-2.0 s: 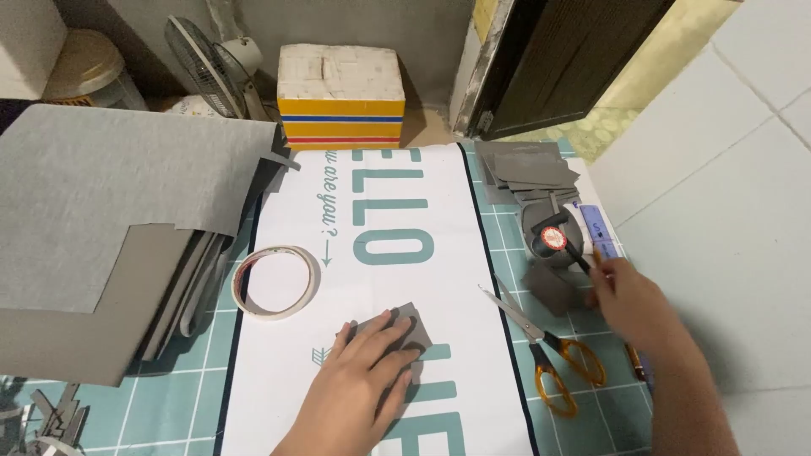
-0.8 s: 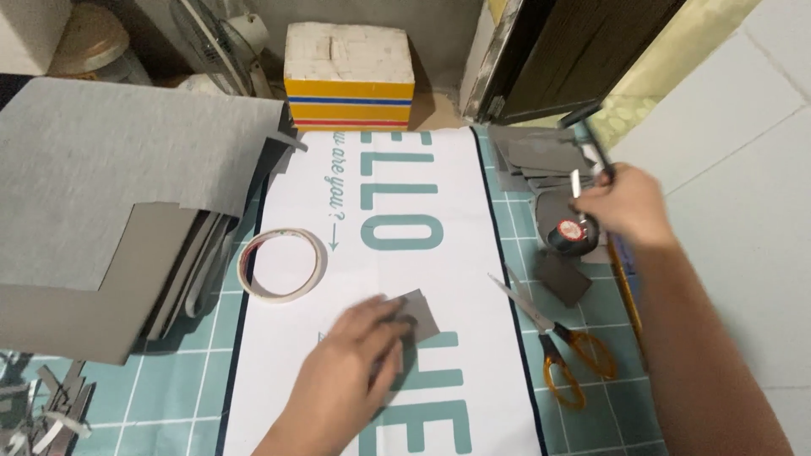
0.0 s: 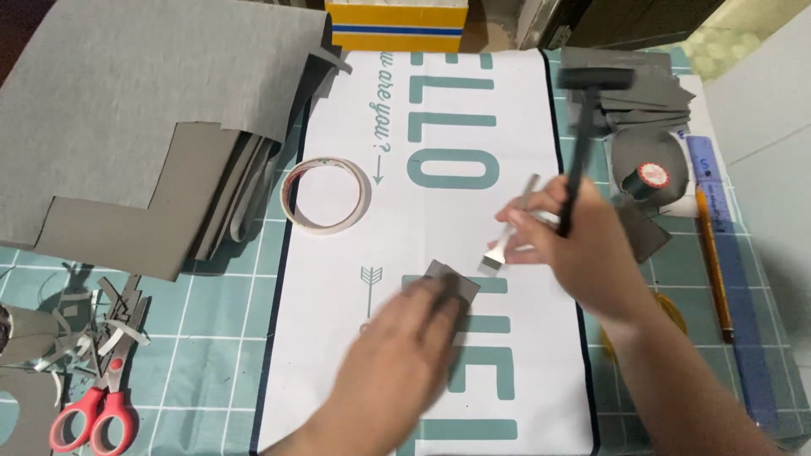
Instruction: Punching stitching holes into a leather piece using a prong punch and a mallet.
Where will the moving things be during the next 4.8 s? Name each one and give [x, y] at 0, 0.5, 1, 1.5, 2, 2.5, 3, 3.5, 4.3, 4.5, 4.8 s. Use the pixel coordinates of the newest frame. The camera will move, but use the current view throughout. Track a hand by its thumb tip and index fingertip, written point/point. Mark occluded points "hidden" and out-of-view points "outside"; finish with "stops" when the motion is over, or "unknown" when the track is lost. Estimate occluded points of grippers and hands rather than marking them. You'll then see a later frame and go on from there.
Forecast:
black mallet: [583, 133] [519, 146] [531, 151] stops
steel prong punch: [509, 228] [469, 222] stops
left hand: [460, 337]/[456, 295] [478, 334]/[459, 300] [470, 314]/[456, 291] [463, 308]/[457, 290] [462, 304]/[457, 290] stops
right hand: [508, 216]/[541, 215] [471, 211]/[496, 209] [474, 220]/[505, 211] [473, 219]/[508, 212] [473, 222]/[506, 215] stops

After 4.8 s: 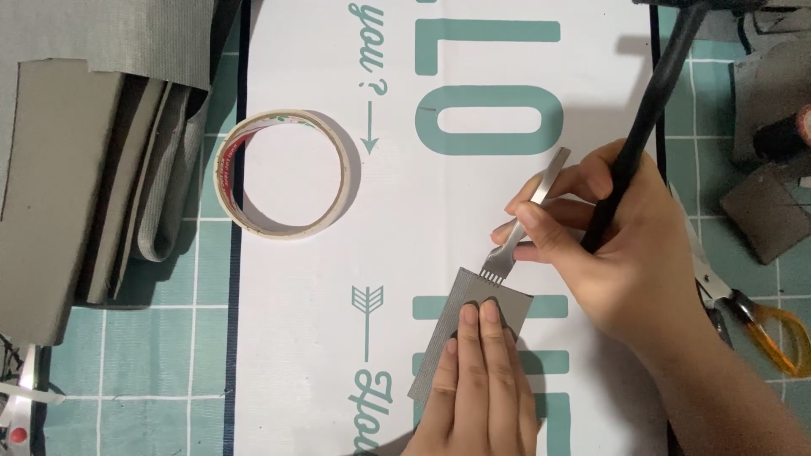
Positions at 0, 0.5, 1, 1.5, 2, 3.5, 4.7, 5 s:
black mallet: [654, 99] [646, 96] [657, 101] [659, 180] [566, 249] [743, 366] [683, 373] outside
steel prong punch: [525, 217] [525, 216] [529, 217] [534, 236] [509, 271] [550, 294] [533, 302] [540, 285]
left hand: [510, 346]/[504, 327] [512, 347]/[503, 324] [511, 346]/[505, 323] [522, 368]/[506, 330] [494, 368]/[500, 342] [543, 316]/[534, 314] [542, 308]/[528, 309] [526, 291]/[527, 302]
right hand: [517, 213]/[590, 200] [524, 211]/[586, 203] [525, 216]/[592, 212] [525, 239]/[595, 283] [519, 266]/[553, 292] outside/[795, 365] [728, 452]/[708, 380] outside

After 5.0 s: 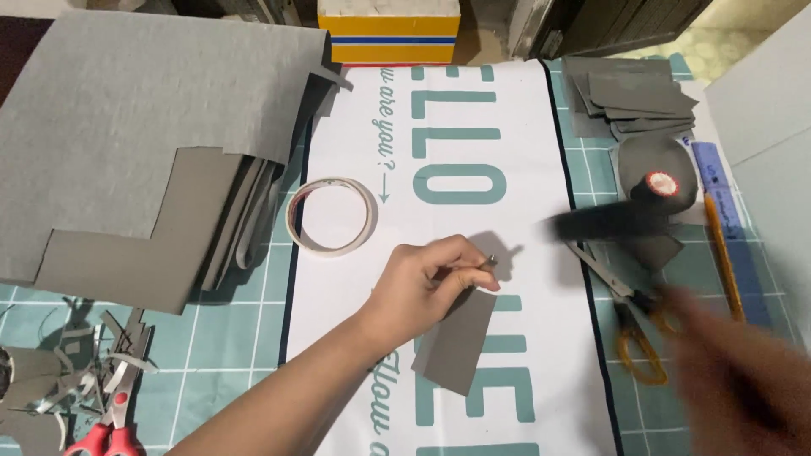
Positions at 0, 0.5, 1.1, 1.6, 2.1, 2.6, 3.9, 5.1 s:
black mallet: [659, 279] [658, 283] [652, 274] [565, 284] [565, 290] [688, 287] [668, 273] [603, 278]
right hand: [684, 340]/[684, 294] [668, 338]/[662, 301] [676, 332]/[687, 282] [601, 325]/[584, 286] [608, 334]/[583, 295] [691, 340]/[719, 306] [680, 336]/[699, 288] [632, 334]/[626, 289]

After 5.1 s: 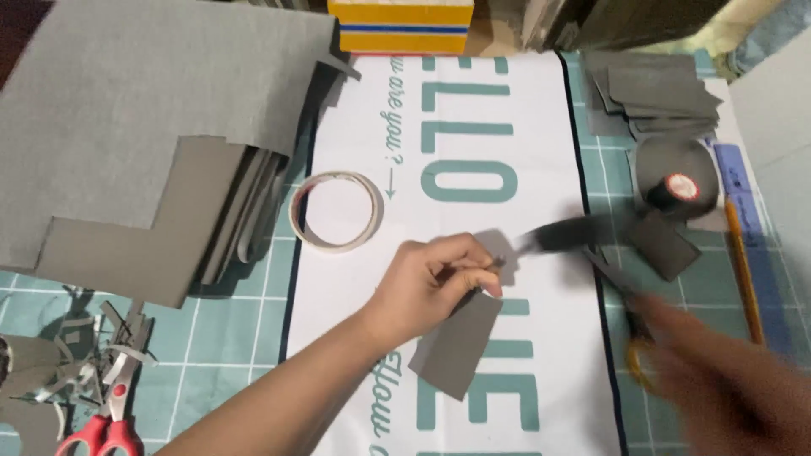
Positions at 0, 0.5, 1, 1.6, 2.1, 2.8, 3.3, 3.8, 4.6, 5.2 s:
black mallet: [621, 281] [764, 297] [577, 284] [589, 228] [575, 208] [718, 261] [669, 265] [648, 276] [780, 287] [622, 194]
steel prong punch: [493, 267] [494, 265] [489, 261] [492, 262] [488, 273] [539, 285] [584, 296] [576, 314] [582, 270] [533, 255]
gray rectangular leather piece: [456, 342] [456, 342] [456, 342] [456, 342] [456, 342] [463, 333] [546, 379] [533, 384] [497, 314] [479, 315]
left hand: [493, 268]/[489, 275] [481, 270]/[483, 281] [485, 267]/[483, 276] [493, 275]/[486, 276] [459, 312]/[466, 272] [461, 264]/[462, 255] [508, 322]/[529, 294] [505, 341]/[505, 332] [454, 250]/[469, 264] [475, 338]/[507, 313]
right hand: [650, 342]/[645, 293] [674, 373]/[645, 308] [603, 336]/[593, 293] [568, 294]/[589, 289] [489, 266]/[534, 280] [544, 287]/[619, 306] [620, 285]/[617, 284] [611, 298]/[620, 302] [586, 257]/[679, 285] [522, 258]/[581, 270]

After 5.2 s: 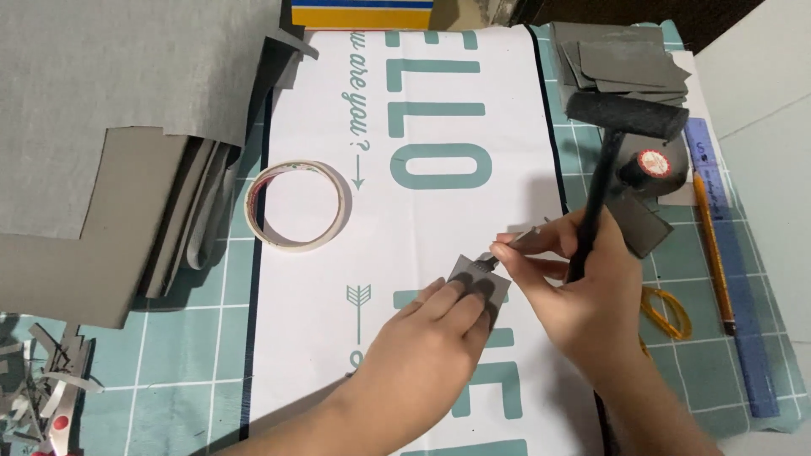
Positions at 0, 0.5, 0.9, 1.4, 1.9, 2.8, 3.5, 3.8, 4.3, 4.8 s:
black mallet: [602, 177] [574, 185] [562, 193] [632, 111] [572, 159] [590, 176] [587, 180] [577, 176] stops
steel prong punch: [513, 244] [514, 244] [514, 245] [552, 183] [501, 226] [508, 237] stops
left hand: [455, 333]/[487, 305] [471, 351]/[489, 319] [477, 351]/[492, 319] [470, 361]/[492, 318] [481, 351]/[482, 322] [487, 345]/[480, 324] stops
right hand: [502, 248]/[562, 258] [499, 247]/[545, 251] [491, 253]/[540, 260] [529, 204]/[572, 191] [493, 237]/[539, 229] [491, 250]/[548, 243] [491, 251]/[546, 245] [492, 252]/[543, 244] stops

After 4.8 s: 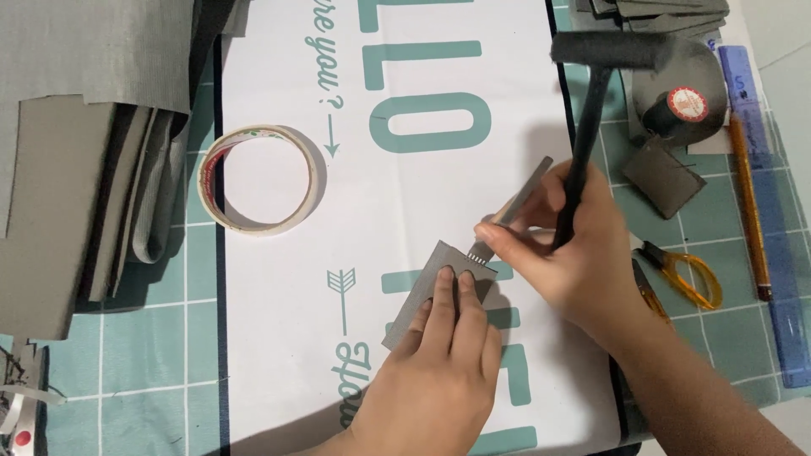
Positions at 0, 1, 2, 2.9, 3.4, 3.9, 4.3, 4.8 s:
black mallet: [587, 127] [563, 221] [617, 277] [586, 242] [791, 233] [576, 249] [750, 266] [653, 253]
steel prong punch: [509, 212] [505, 238] [487, 240] [475, 223] [475, 232] [468, 221] [468, 226] [463, 217]
gray rectangular leather piece: [438, 303] [438, 303] [447, 348] [415, 335] stops
left hand: [493, 339]/[478, 309] [469, 329]/[473, 306] [484, 259]/[486, 256] [464, 235]/[474, 262] [466, 240]/[477, 257] [462, 236]/[470, 263] [463, 236]/[474, 260] [460, 235]/[474, 256]
right hand: [484, 232]/[555, 215] [479, 256]/[513, 255] [662, 333]/[632, 286] [661, 320]/[652, 247] [709, 330]/[714, 265] [620, 314]/[603, 260] [678, 343]/[647, 251] [641, 333]/[629, 275]

